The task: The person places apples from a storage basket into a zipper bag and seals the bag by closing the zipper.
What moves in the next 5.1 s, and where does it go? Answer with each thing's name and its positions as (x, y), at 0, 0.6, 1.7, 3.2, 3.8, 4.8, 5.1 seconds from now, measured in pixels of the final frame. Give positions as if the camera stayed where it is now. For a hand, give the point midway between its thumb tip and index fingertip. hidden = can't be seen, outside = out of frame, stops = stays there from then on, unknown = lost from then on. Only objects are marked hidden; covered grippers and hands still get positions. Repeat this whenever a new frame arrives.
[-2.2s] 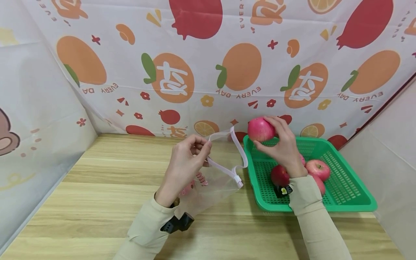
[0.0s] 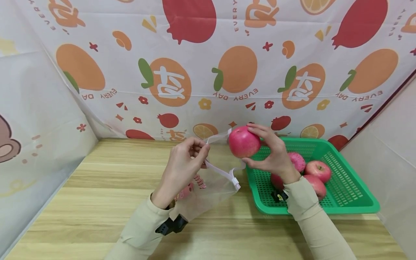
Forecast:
red apple: (244, 142) (241, 146) (238, 151) (197, 190) (196, 191) (193, 194) (193, 194)
right hand: (236, 145) (232, 148) (228, 153) (231, 147) (237, 142) (258, 137) (262, 139)

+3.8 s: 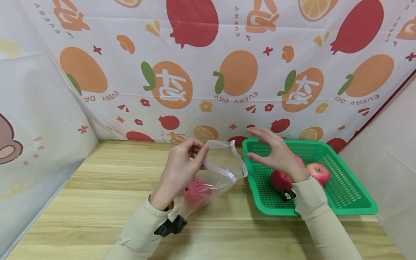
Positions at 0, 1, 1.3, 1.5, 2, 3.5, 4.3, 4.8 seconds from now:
pink streaked apple: (300, 161) (300, 161) (300, 161) (300, 161) (300, 161) (300, 161) (292, 163) (291, 162)
right hand: (237, 143) (259, 139) (262, 141) (265, 142) (270, 146) (273, 158) (275, 160) (276, 162)

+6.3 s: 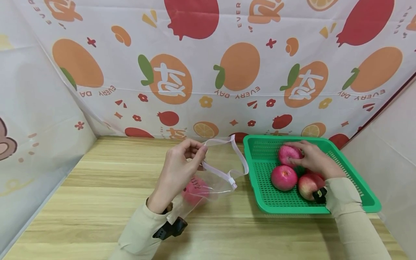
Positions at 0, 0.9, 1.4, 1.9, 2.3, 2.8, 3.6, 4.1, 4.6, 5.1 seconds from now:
pink streaked apple: (289, 156) (289, 140) (288, 133) (287, 131) (285, 132) (275, 133) (258, 138) (248, 145) (237, 150) (232, 154)
right hand: (276, 153) (279, 140) (280, 135) (281, 134) (277, 135) (267, 137) (250, 144) (238, 151) (227, 158) (222, 162)

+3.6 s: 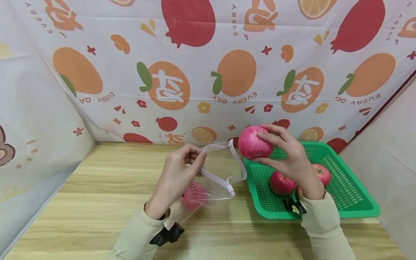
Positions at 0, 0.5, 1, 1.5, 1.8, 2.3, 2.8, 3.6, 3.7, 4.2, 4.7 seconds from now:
red apple: (194, 196) (193, 197) (193, 196) (193, 197) (192, 197) (191, 198) (189, 198) (187, 200) stops
pink streaked apple: (255, 143) (244, 149) (234, 155) (228, 159) (227, 160) (221, 161) (212, 176) (206, 181) stops
left hand: (195, 159) (195, 159) (195, 159) (197, 158) (196, 158) (193, 157) (191, 157) (188, 157) stops
right hand: (247, 148) (235, 156) (224, 162) (219, 167) (217, 169) (212, 171) (209, 171) (223, 162) (225, 160) (239, 156) (254, 164)

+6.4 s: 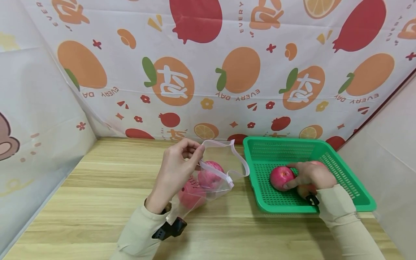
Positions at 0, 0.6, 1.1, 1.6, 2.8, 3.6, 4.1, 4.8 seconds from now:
red apple: (282, 178) (277, 177) (272, 175) (268, 177) (269, 167) (270, 157) (277, 152) (279, 151)
right hand: (277, 177) (268, 177) (263, 176) (256, 178) (258, 168) (261, 158) (265, 152) (263, 153)

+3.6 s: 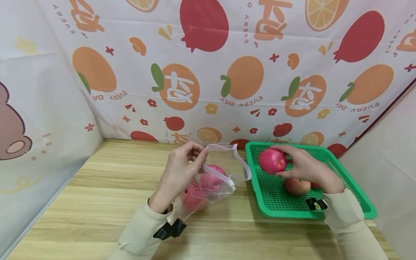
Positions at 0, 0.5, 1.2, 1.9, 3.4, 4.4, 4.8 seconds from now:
red apple: (272, 161) (277, 155) (277, 153) (274, 150) (245, 156) (235, 160) (231, 164)
right hand: (264, 162) (267, 156) (265, 157) (263, 155) (235, 163) (224, 165) (220, 168)

